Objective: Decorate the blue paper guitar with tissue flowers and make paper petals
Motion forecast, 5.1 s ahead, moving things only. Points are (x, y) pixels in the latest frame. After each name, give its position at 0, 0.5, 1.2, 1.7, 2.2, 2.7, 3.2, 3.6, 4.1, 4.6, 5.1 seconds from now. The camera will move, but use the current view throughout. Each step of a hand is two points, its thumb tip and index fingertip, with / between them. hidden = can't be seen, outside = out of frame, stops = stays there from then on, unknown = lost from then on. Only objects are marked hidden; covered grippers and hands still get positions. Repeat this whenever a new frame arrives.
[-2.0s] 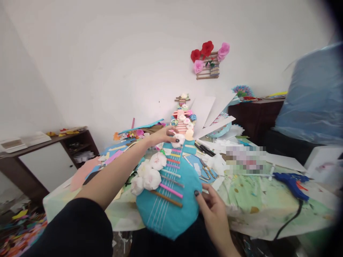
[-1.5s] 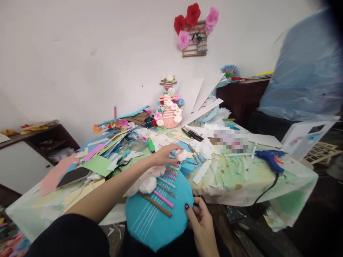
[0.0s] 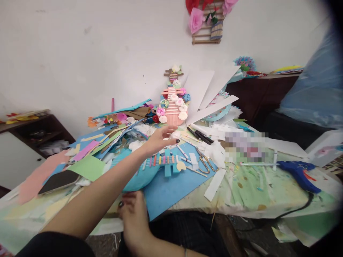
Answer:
white tissue flower: (171, 141) (170, 146) (170, 155) (170, 158) (171, 158) (172, 160) (176, 169) (177, 173) (177, 169) (177, 169) (175, 167)
thin wooden stick: (196, 172) (196, 172) (187, 166) (199, 143) (198, 152) (199, 152) (203, 145) (195, 147) (198, 145) (194, 149) (195, 148)
left hand: (179, 141)/(178, 130) (169, 142)/(174, 139) (169, 149)/(180, 151) (170, 156)/(179, 154) (174, 156)/(181, 155) (180, 169)/(184, 153) (180, 180)/(188, 169) (180, 183)/(189, 178) (180, 178)/(189, 172) (180, 175)/(189, 173) (178, 167)/(186, 166)

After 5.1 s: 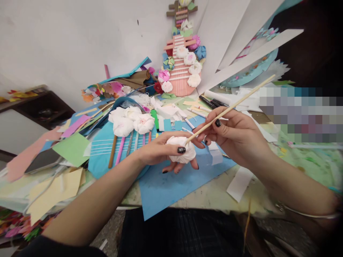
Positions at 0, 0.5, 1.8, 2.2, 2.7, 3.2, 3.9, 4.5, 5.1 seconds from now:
white tissue flower: (181, 149) (181, 146) (182, 146) (182, 145) (182, 146) (179, 136) (179, 131) (180, 136) (183, 139)
thin wooden stick: (229, 109) (244, 99) (251, 94) (247, 95) (254, 94) (211, 115) (189, 156) stops
left hand: (185, 150)/(201, 147) (184, 148)/(201, 144) (187, 151)/(196, 139) (189, 153)/(200, 140) (186, 140)/(197, 136) (180, 128)/(191, 123) (183, 140)/(190, 118) (185, 141)/(190, 122) (184, 146)/(193, 132)
right hand: (212, 122)/(211, 122) (229, 110)/(229, 113) (222, 119)/(218, 116) (217, 122)/(212, 121) (217, 124)/(213, 122) (211, 129)/(207, 125) (255, 92)/(246, 91) (198, 135)/(192, 129) (194, 134)/(191, 128)

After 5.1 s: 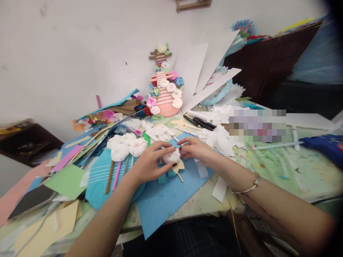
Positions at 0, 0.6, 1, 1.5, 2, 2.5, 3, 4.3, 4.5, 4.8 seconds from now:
blue paper guitar: (123, 170) (125, 169) (127, 171) (129, 168) (129, 168) (130, 167) (122, 171) stops
white tissue flower: (171, 156) (164, 150) (165, 148) (165, 150) (165, 150) (165, 151) (171, 155) (166, 152) (167, 152) (163, 145)
blue hot glue gun: (328, 146) (328, 146) (328, 146) (328, 146) (328, 146) (328, 146) (328, 146) outside outside (223, 149)
left hand: (172, 162)/(178, 149) (164, 161)/(167, 143) (163, 156)/(167, 142) (164, 157)/(164, 142) (163, 156)/(165, 142) (165, 156)/(165, 143) (172, 159)/(174, 149) (167, 157)/(169, 147) (166, 157)/(168, 146) (160, 149)/(163, 139)
right hand: (180, 150)/(177, 145) (176, 151)/(174, 146) (178, 151)/(177, 144) (179, 152)/(179, 146) (179, 154)/(178, 147) (180, 151)/(179, 146) (214, 132)/(208, 127) unknown

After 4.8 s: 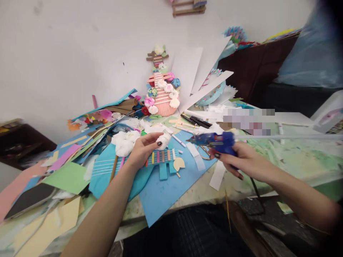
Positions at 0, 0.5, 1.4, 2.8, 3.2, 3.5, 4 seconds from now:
blue hot glue gun: (219, 142) (188, 143) (196, 144) (198, 146) (195, 146) (200, 144) (227, 138)
right hand: (216, 154)/(215, 156) (189, 154)/(194, 159) (190, 155)/(199, 165) (192, 155)/(202, 168) (189, 157)/(198, 169) (195, 154)/(206, 169) (223, 143)/(219, 151)

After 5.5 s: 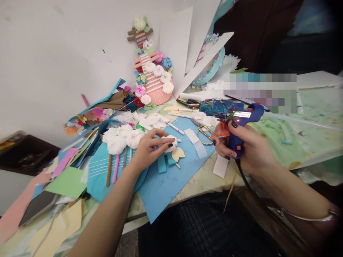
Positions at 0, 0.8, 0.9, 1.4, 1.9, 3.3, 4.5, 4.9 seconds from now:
blue paper guitar: (122, 163) (122, 163) (122, 163) (122, 163) (122, 163) (115, 170) (121, 172) (120, 172)
white tissue flower: (170, 143) (164, 141) (164, 141) (164, 141) (164, 141) (145, 141) (142, 146) (140, 148)
blue hot glue gun: (236, 116) (237, 115) (237, 113) (235, 114) (232, 116) (227, 121) stops
left hand: (170, 144)/(176, 139) (154, 136)/(161, 125) (152, 141)/(160, 126) (148, 162)/(163, 138) (157, 156)/(172, 129) (147, 159)/(153, 125) (137, 165)/(158, 154) (143, 164)/(155, 135)
right hand: (228, 124)/(221, 135) (229, 124)/(222, 134) (229, 124)/(222, 133) (227, 124)/(221, 134) (224, 125)/(218, 134) (224, 132)/(213, 142) (225, 130)/(216, 141) (225, 129)/(215, 141)

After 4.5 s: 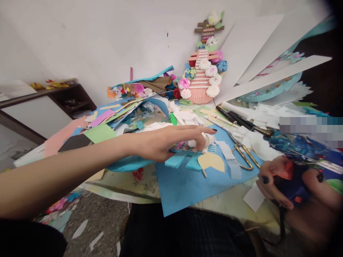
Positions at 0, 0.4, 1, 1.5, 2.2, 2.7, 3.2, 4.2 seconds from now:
white tissue flower: (200, 141) (199, 143) (199, 143) (202, 143) (198, 145) (200, 146) (202, 146) (201, 149)
blue hot glue gun: (311, 158) (311, 159) (274, 170) (264, 169) (266, 170) (267, 172) (272, 176) (269, 175)
left hand: (181, 155)/(212, 156) (189, 158)/(216, 136) (188, 159)/(213, 136) (187, 160)/(214, 129) (183, 161)/(208, 142) (185, 163)/(210, 141) (184, 162)/(210, 145) (183, 162)/(208, 149)
right hand: (303, 169)/(278, 173) (304, 168)/(279, 173) (261, 183)/(246, 181) (251, 181)/(246, 189) (249, 181)/(241, 182) (251, 185)/(245, 188) (254, 189)/(241, 178) (254, 187)/(252, 189)

